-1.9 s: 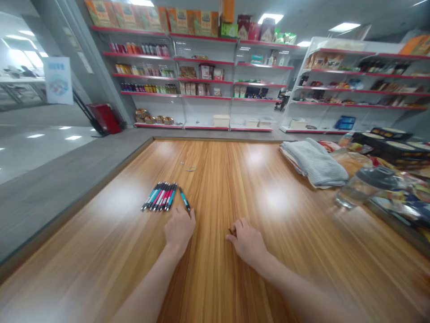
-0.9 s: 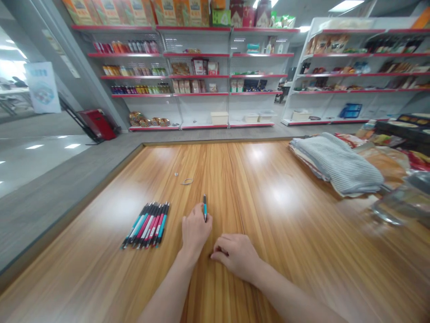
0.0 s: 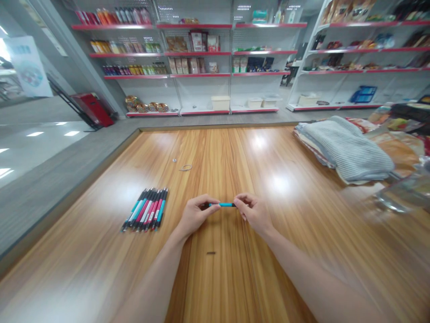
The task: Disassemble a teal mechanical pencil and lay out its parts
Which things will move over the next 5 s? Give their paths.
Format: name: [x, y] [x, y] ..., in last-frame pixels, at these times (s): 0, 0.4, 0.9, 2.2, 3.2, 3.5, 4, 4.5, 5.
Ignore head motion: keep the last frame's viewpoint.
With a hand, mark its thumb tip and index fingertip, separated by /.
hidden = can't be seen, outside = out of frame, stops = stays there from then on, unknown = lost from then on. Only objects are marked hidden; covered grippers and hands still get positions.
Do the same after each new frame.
teal pencil barrel: [225, 205] [218, 199] [217, 198] [213, 197] [216, 202] stops
black pencil grip section: hidden [232, 205] [228, 210] [223, 209] hidden hidden hidden [226, 214] [228, 219]
left hand: [219, 206]/[218, 206] [208, 196]/[210, 193] [218, 200]/[222, 200] [216, 196]/[219, 191] [208, 193]/[213, 189] [210, 192]/[212, 192] [210, 192]/[212, 193] [205, 188]/[212, 190] [214, 197]/[218, 193]
right hand: [236, 200]/[234, 202] [232, 205]/[232, 217] [229, 213]/[230, 223] [225, 214]/[227, 229] [226, 210]/[225, 226] [225, 210]/[226, 224] [224, 213]/[228, 226] [223, 214]/[223, 225] [228, 212]/[233, 226]

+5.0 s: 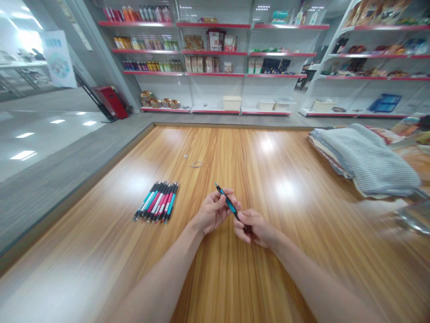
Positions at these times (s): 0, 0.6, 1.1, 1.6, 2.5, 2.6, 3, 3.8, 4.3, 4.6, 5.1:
teal pencil barrel: [229, 203] [225, 198] [225, 199] [216, 207] [230, 190] [232, 189] [228, 189] [237, 190] [238, 188] [232, 186] [231, 226]
black pencil grip section: [239, 219] [237, 222] [236, 224] [230, 225] [237, 202] [238, 201] [234, 203] [238, 205] [238, 206] [237, 202] [243, 209]
left hand: [226, 196]/[230, 192] [227, 194]/[227, 196] [228, 194]/[227, 198] [207, 190]/[213, 207] [231, 194]/[234, 191] [235, 196]/[236, 192] [235, 196]/[236, 196] [238, 199]/[242, 202] [239, 200]/[243, 204] [233, 197]/[238, 196] [249, 211]/[243, 212]
right hand: [239, 213]/[242, 227] [237, 212]/[234, 212] [235, 214]/[232, 227] [228, 226]/[235, 236] [239, 203]/[237, 217] [240, 203]/[239, 217] [235, 208]/[234, 218] [234, 212]/[235, 218] [232, 212]/[236, 215] [237, 207]/[240, 213] [247, 199]/[247, 207]

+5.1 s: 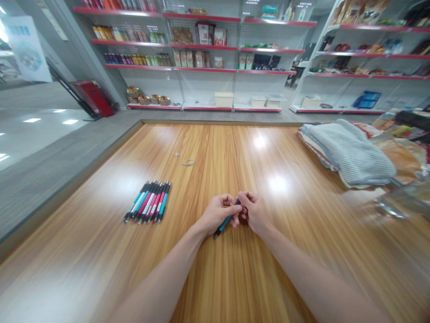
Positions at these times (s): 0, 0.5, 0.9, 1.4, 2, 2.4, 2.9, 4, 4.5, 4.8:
teal pencil barrel: [225, 223] [230, 227] [230, 228] [230, 220] [231, 222] [231, 224] [226, 234] [223, 224] stops
black pencil grip section: [236, 205] [237, 209] [238, 209] [237, 203] [236, 205] [237, 206] hidden [227, 202] stops
left hand: [242, 207]/[236, 207] [242, 204]/[239, 211] [241, 204]/[243, 214] [238, 199]/[240, 208] [238, 198]/[241, 209] [238, 199]/[242, 209] [240, 203]/[241, 210] [228, 194]/[233, 197] stops
right hand: [240, 195]/[240, 203] [240, 195]/[241, 205] [242, 195]/[238, 202] [241, 193]/[238, 196] [240, 194]/[238, 199] [240, 195]/[237, 199] [242, 193]/[238, 194] [241, 196]/[246, 198] [243, 198]/[240, 193] [244, 197]/[240, 194]

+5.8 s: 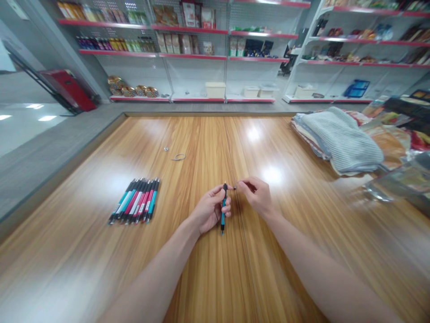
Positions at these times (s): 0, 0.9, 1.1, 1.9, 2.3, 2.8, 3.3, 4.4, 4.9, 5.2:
teal pencil barrel: [223, 212] [228, 208] [228, 209] [227, 208] [225, 209] [223, 219] [217, 222] [217, 217] stops
black pencil grip section: [225, 191] [234, 187] [232, 188] [235, 189] [235, 189] [240, 183] [242, 181] [235, 202] stops
left hand: [226, 192]/[232, 189] [231, 196]/[234, 199] [231, 196]/[234, 199] [232, 196]/[233, 202] [231, 195]/[233, 201] [232, 197]/[232, 206] [231, 196]/[231, 203] [226, 191]/[228, 198] stops
right hand: [240, 185]/[238, 185] [234, 191]/[232, 182] [234, 192]/[232, 187] [235, 192]/[231, 193] [236, 192]/[230, 192] [241, 186]/[235, 183] [245, 182]/[239, 181] [234, 188]/[232, 185] [236, 185]/[233, 183] [237, 185]/[233, 182]

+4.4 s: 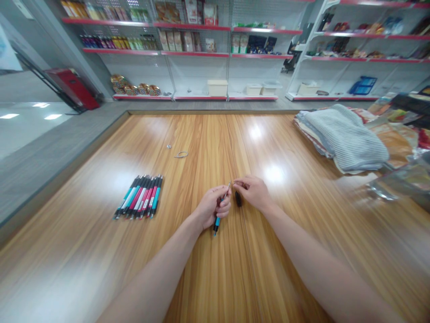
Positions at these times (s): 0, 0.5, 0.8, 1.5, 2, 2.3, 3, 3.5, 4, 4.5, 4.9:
teal pencil barrel: [219, 214] [219, 213] [218, 213] [218, 213] [218, 213] [218, 213] [218, 213] [218, 213] [220, 223] [219, 221] [218, 216]
black pencil grip section: [238, 199] [238, 199] [238, 199] [238, 199] [237, 201] [240, 203] [243, 210] stops
tiny metal spring: hidden hidden hidden hidden hidden hidden hidden hidden [240, 198] [248, 189] [241, 187]
left hand: [228, 188]/[230, 195] [228, 187]/[229, 194] [228, 187]/[230, 194] [227, 187]/[229, 194] [227, 187]/[229, 193] [227, 187]/[229, 193] [227, 187]/[229, 193] [228, 187]/[229, 193] [240, 201]/[241, 210] [239, 200]/[240, 210] [233, 194]/[234, 202]
right hand: [236, 185]/[234, 183] [238, 182]/[235, 181] [239, 183]/[235, 180] [238, 183]/[236, 179] [239, 198]/[233, 199] [245, 202]/[237, 201] [249, 210]/[240, 209] [247, 210]/[240, 206] [243, 199]/[240, 198] [252, 185]/[252, 189] [243, 186]/[243, 188]

